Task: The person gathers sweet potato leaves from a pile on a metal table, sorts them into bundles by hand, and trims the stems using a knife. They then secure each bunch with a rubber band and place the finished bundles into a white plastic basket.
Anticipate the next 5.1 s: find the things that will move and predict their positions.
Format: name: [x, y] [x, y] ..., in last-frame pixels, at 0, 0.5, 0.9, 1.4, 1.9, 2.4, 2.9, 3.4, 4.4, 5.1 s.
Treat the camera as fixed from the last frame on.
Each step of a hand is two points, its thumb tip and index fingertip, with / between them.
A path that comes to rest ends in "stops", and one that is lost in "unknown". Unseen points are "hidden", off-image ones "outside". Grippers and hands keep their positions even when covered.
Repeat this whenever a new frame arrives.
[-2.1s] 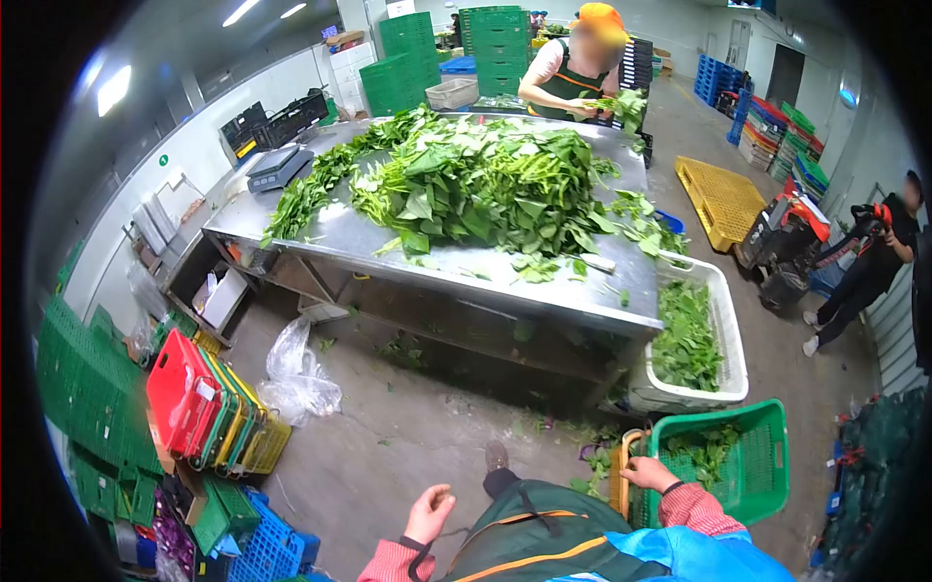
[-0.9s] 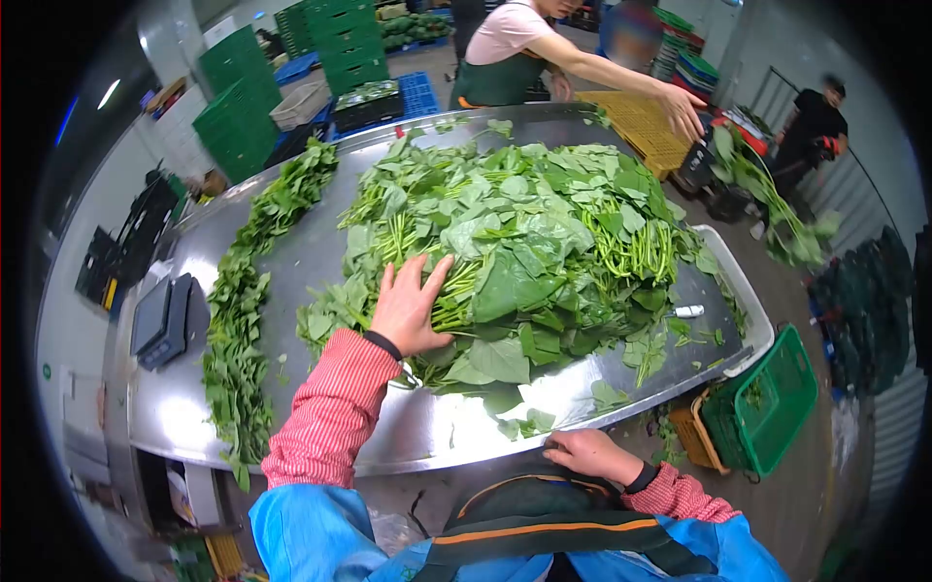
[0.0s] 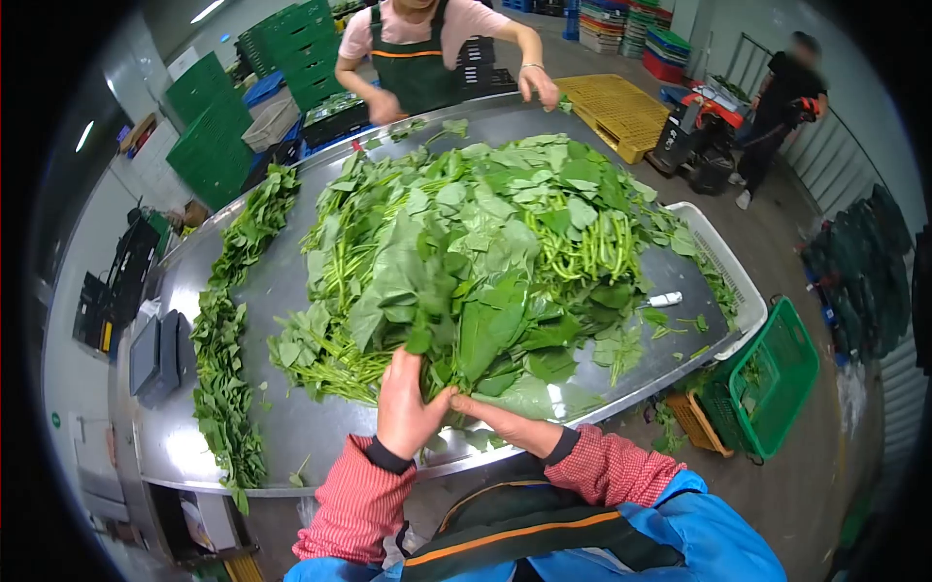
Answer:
bunch of broad sweet potato leaves: [451, 313] [722, 320] [811, 364] [758, 377] stops
loose bunch of sweet potato leaves: [317, 356] [317, 356] [317, 356] [317, 356] [317, 356] [317, 356] [313, 328] [284, 397] [351, 423] [357, 440]
left hand: [447, 391]/[425, 342] [700, 409]/[725, 370] [781, 416]/[808, 383] [613, 424]/[622, 399] [405, 405]/[369, 349] [379, 412]/[351, 375] [355, 345]/[303, 343] [277, 417]/[295, 401] [303, 357]/[301, 340] [355, 333]/[332, 306]
right hand: [459, 398]/[438, 397] [707, 378]/[691, 357] [817, 374]/[799, 378] [626, 286]/[642, 243] [473, 390]/[471, 375] [442, 427]/[443, 421] [411, 447]/[411, 439] [397, 443]/[400, 437] [388, 443]/[372, 415] [407, 448]/[380, 420]

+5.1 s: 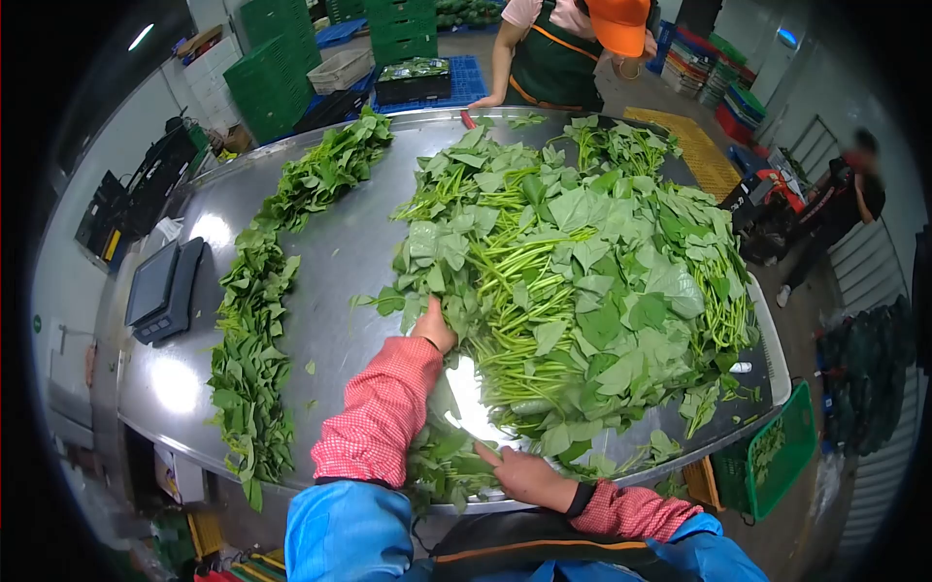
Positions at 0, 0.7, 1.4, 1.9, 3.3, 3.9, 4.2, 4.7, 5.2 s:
loose bunch of sweet potato leaves: [449, 463] [372, 390] [697, 316] [815, 438] [770, 447] stops
large pile of sweet potato leaves: [590, 284] [590, 284] [590, 284] [590, 284] [590, 254] [591, 232] stops
bundle of long-stemmed sweet potato leaves: hidden hidden hidden hidden hidden [573, 221] [578, 223] [569, 288] [438, 353]
left hand: [456, 334]/[431, 295] [346, 438]/[345, 428] [719, 482]/[733, 432] [824, 444]/[853, 425] [573, 317]/[538, 279] [540, 265]/[530, 214] [548, 242]/[539, 173] [505, 328]/[480, 280] [436, 427]/[448, 421]
right hand: [509, 478]/[483, 444] [496, 486]/[486, 461] [752, 460]/[766, 430] [820, 470]/[804, 474] [711, 300]/[690, 310] [688, 329]/[698, 345] [646, 400]/[652, 395] [600, 430]/[606, 421] [566, 461]/[562, 442]

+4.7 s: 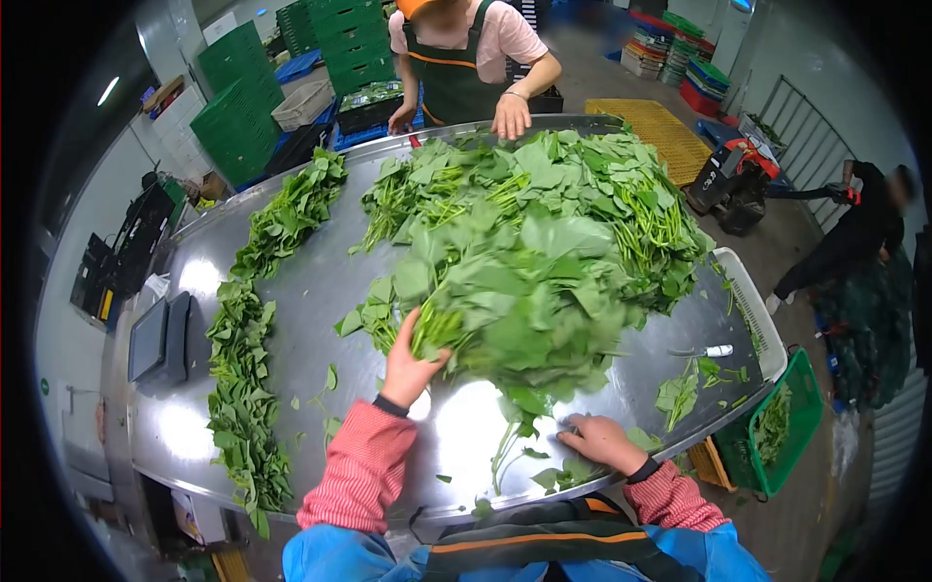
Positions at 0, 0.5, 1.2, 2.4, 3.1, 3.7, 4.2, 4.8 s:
bundle of long-stemmed sweet potato leaves: [502, 306] [398, 379] [383, 375] [334, 414] [314, 428] [349, 426] [318, 446] [339, 444]
left hand: [447, 352]/[418, 309] [405, 447]/[418, 441] [437, 439]/[385, 402] [382, 459]/[330, 444] [328, 474]/[341, 467] [376, 482]/[361, 461] [353, 480]/[364, 472] [369, 486]/[379, 473]
right hand: [562, 437]/[570, 426] [533, 469]/[528, 450] [477, 505]/[495, 495] [403, 491]/[404, 474] [413, 498]/[419, 487] [401, 476]/[413, 475] [359, 488]/[367, 471] [387, 460]/[393, 465]

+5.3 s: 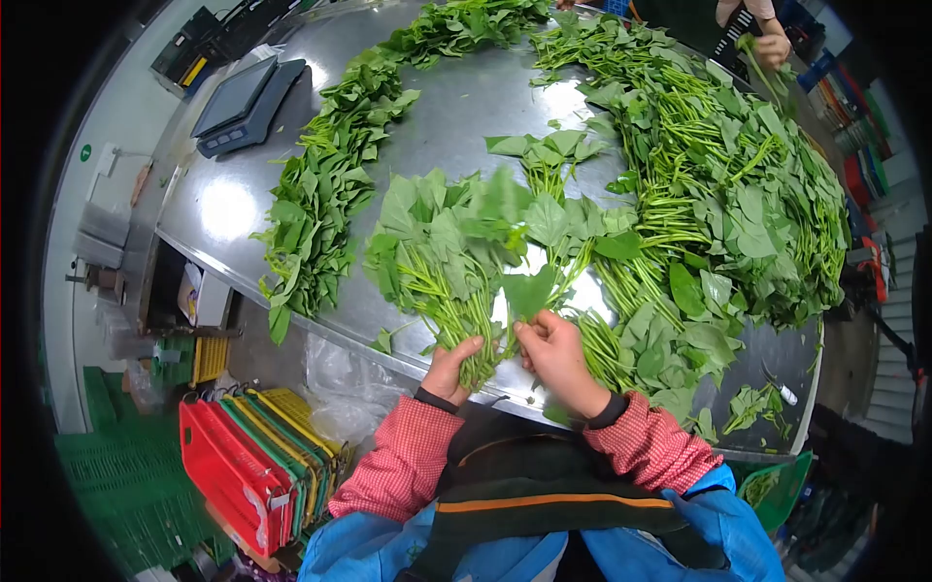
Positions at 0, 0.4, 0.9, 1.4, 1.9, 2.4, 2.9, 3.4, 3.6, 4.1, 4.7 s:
white-handled knife: [782, 388] [782, 388] [782, 388] [782, 388] [782, 388] [782, 388] [782, 388] [793, 393] [800, 412] [800, 437] [799, 442]
bundle of long-stemmed sweet potato leaves: [444, 269] [451, 262] [449, 260] [451, 261] [457, 260] [466, 261] [563, 250] [801, 344] [793, 357] [784, 380] [775, 370]
leafy sweet potato sprig: [517, 269] [590, 350] [848, 345] hidden hidden hidden hidden hidden hidden hidden hidden
few long sweet potato stalks: [571, 247] [571, 247] [571, 247] [559, 258] [646, 243] [792, 363] stops
left hand: [479, 341]/[483, 327] [491, 331]/[495, 320] [482, 332]/[493, 326] [479, 336]/[487, 325] [480, 335]/[489, 325] [483, 327]/[495, 322] [571, 366]/[583, 339] [779, 438]/[771, 419] [780, 425]/[775, 426] [759, 461]/[751, 447] [771, 406]/[781, 405]
right hand: [518, 327]/[522, 338] [575, 379]/[575, 370] [813, 363]/[796, 350] [543, 296]/[575, 305] [662, 298]/[661, 300] [775, 417]/[767, 422] [780, 400]/[784, 398] [788, 407]/[791, 401] [798, 419]/[794, 412] [796, 441]/[792, 443] [799, 444]/[793, 440]

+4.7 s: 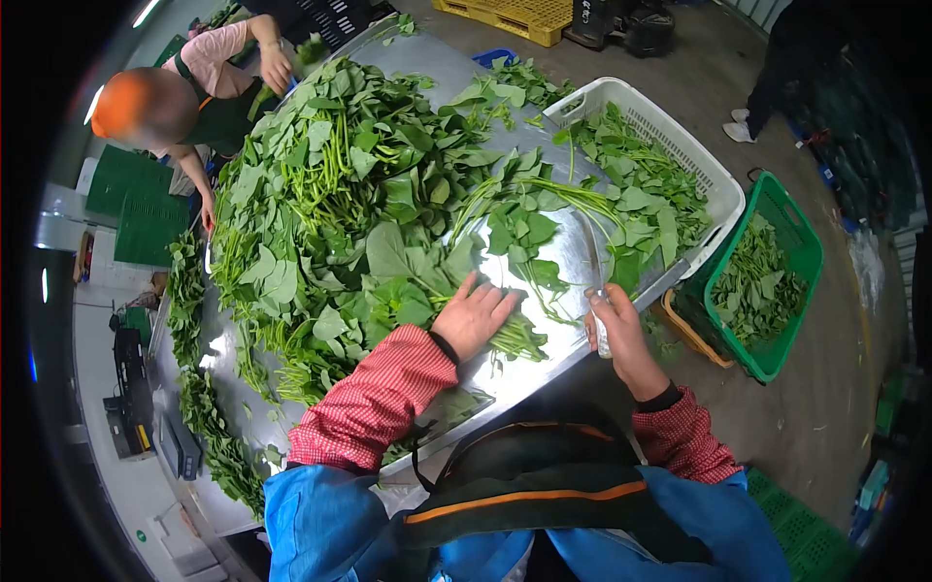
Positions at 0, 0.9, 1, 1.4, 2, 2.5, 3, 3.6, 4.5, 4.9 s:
white-handled knife: [597, 291] [621, 274] [605, 254] [497, 255] [553, 259] [585, 267] [580, 285] stops
bundle of long-stemmed sweet potato leaves: [444, 291] [497, 284] [479, 284] [481, 311] [475, 315] [460, 277] [436, 291] [411, 301] [356, 337] [356, 337]
left hand: [491, 317]/[514, 293] [504, 266]/[500, 220] [491, 260]/[488, 233] [503, 298]/[505, 268] [479, 291]/[470, 254] [446, 364]/[463, 330] [437, 335]/[414, 312] [407, 383]/[379, 349] [409, 413]/[403, 399] [403, 410]/[403, 400]
right hand: [595, 296]/[588, 297] [618, 293]/[615, 285] [609, 286]/[605, 275] [528, 270]/[536, 264] [567, 251]/[571, 246] [600, 264]/[608, 249] [468, 301]/[477, 270] [475, 326]/[461, 309] [448, 345]/[457, 339] [427, 347]/[435, 350]

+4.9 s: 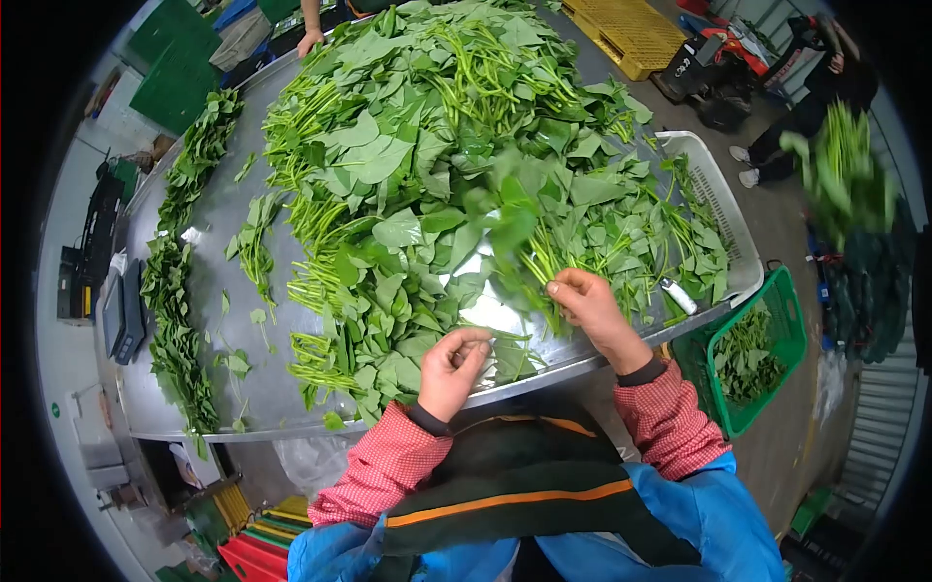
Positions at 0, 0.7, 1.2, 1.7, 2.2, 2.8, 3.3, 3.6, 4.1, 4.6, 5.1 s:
small bunch of sweet potato shoots: [524, 240] [446, 267] [361, 268] [466, 275] [449, 270] [440, 260] [494, 259] [496, 266] [479, 261] [441, 235] [476, 264]
left hand: [487, 347]/[489, 337] [484, 319]/[489, 321] [401, 300]/[405, 298] [465, 309]/[478, 309] [472, 303]/[484, 314] [473, 299]/[483, 299] [528, 298]/[538, 297] [536, 311]/[547, 309] [474, 310]/[497, 301] [499, 298]/[492, 292] [506, 314]/[508, 305]
right hand: [545, 287]/[548, 294] [508, 334]/[530, 333] [514, 340]/[528, 336] [577, 270]/[575, 274] [571, 289]/[589, 286] [652, 258]/[650, 265] [643, 270]/[644, 269] [554, 345]/[554, 334] [579, 282]/[578, 265] [560, 295]/[569, 296] [614, 279]/[630, 242]

